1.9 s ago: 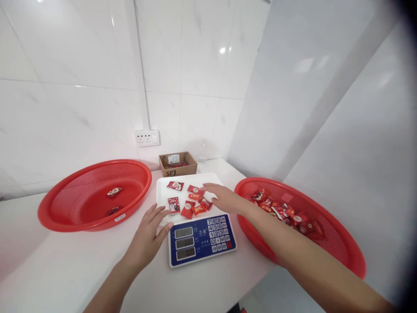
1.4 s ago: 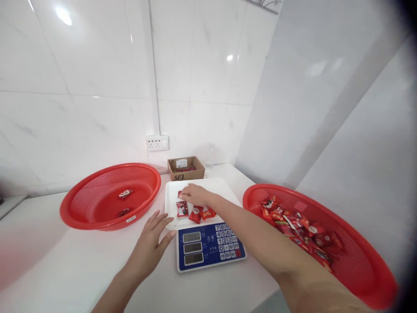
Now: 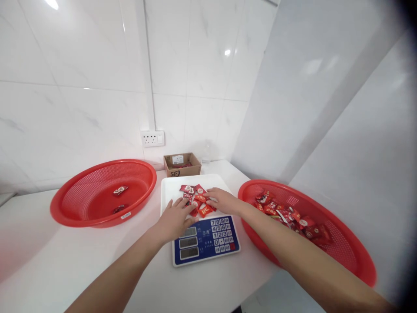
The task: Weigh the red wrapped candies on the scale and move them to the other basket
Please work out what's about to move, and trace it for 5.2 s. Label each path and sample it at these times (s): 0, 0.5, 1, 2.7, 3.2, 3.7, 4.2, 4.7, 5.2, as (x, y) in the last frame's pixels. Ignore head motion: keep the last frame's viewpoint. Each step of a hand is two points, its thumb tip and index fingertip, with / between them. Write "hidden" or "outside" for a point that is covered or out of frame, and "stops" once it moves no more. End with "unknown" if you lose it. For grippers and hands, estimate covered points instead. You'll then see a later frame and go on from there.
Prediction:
red plastic basket: (104, 192) (104, 192) (104, 192) hidden hidden (32, 234) stops
red and white wrapped candy: (187, 198) (186, 200) (186, 200) (186, 200) (186, 200) (186, 200) (186, 200) (187, 198) (159, 202)
left hand: (197, 218)/(197, 206) (191, 223)/(192, 209) (180, 231)/(182, 216) unknown
right hand: (206, 202)/(199, 198) (223, 211)/(216, 200) (258, 232)/(252, 221) (258, 235)/(252, 224) stops

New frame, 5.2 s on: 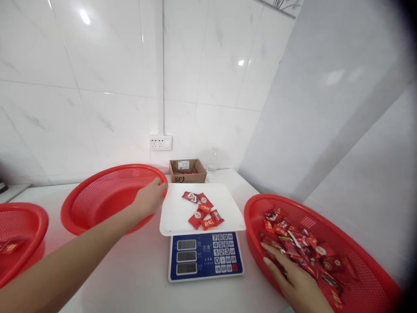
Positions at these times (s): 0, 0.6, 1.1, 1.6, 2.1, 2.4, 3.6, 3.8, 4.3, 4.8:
red and white wrapped candy: (162, 208) (118, 211) stops
red candy with white logo: (190, 197) (196, 196) (150, 183) (142, 214) (142, 214) (142, 214) hidden hidden hidden hidden
red candy with round emblem: (197, 218) (197, 218) (197, 218) (200, 214) (151, 185) (131, 208) stops
red candy with yellow lettering: (208, 223) (208, 223) (208, 223) (208, 223) (208, 223) (209, 223) (156, 199) (146, 206) (115, 225) (115, 225)
left hand: (161, 194)/(167, 192) (197, 200)/(197, 193) (151, 183)/(154, 183) (201, 217)/(203, 212) (152, 191)/(156, 192) (203, 220)/(204, 217) (156, 201)/(162, 200) (142, 205)/(143, 204) (147, 219)/(149, 216) (147, 221)/(151, 217)
right hand: (266, 259)/(261, 246) (266, 260)/(261, 249) (266, 257)/(260, 245) (266, 257)/(260, 245) (267, 257)/(261, 245) (266, 256)/(260, 244) (257, 244)/(251, 231) (226, 225)/(220, 213) (199, 199)/(196, 192) (202, 210)/(199, 208)

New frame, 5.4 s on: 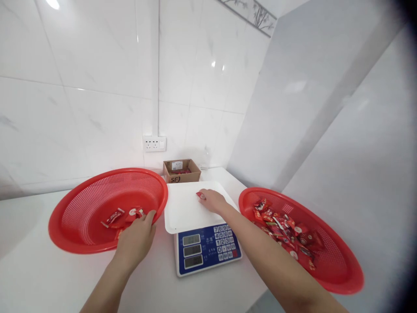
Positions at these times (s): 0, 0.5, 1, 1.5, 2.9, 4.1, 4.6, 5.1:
red plastic basket: (109, 210) (112, 210) (125, 208) (145, 205) stops
red candy with round emblem: (200, 195) (160, 183) hidden hidden hidden hidden hidden hidden
red and white wrapped candy: hidden hidden hidden hidden (225, 188) (184, 205) stops
red candy with white logo: hidden hidden hidden hidden (231, 199) (206, 202) stops
right hand: (201, 198)/(199, 192) (172, 184)/(171, 172) (261, 223)/(256, 207) (276, 236)/(265, 227) (219, 187)/(222, 189) (258, 241)/(248, 217) unknown

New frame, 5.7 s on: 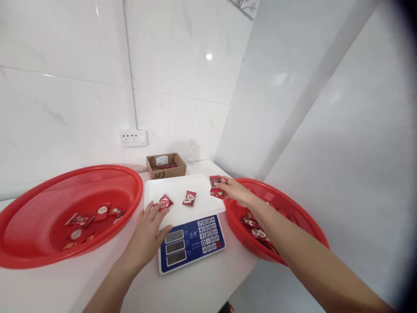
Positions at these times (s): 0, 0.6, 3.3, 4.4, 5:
red and black wrapped candy: (218, 192) (179, 201) (184, 209) stops
red patterned wrapped candy: (217, 181) (194, 187) (177, 187) stops
right hand: (214, 183)/(211, 182) (190, 187)/(191, 190) unknown

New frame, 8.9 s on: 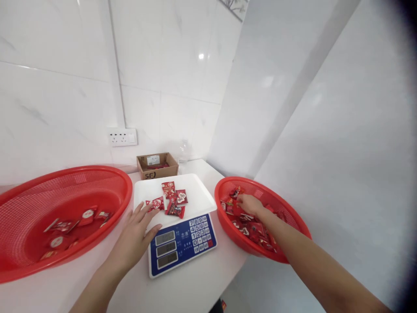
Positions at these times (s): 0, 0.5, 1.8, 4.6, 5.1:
red plastic basket: (62, 221) (62, 221) (62, 221) outside hidden
orange-red wrapped candy: (237, 203) (187, 202) (186, 209) stops
left hand: (158, 224)/(159, 210) (157, 224)/(160, 210) (129, 237)/(128, 223) (52, 255)/(66, 221) unknown
right hand: (238, 204)/(236, 205) (192, 197)/(189, 196) (230, 231)/(230, 217) stops

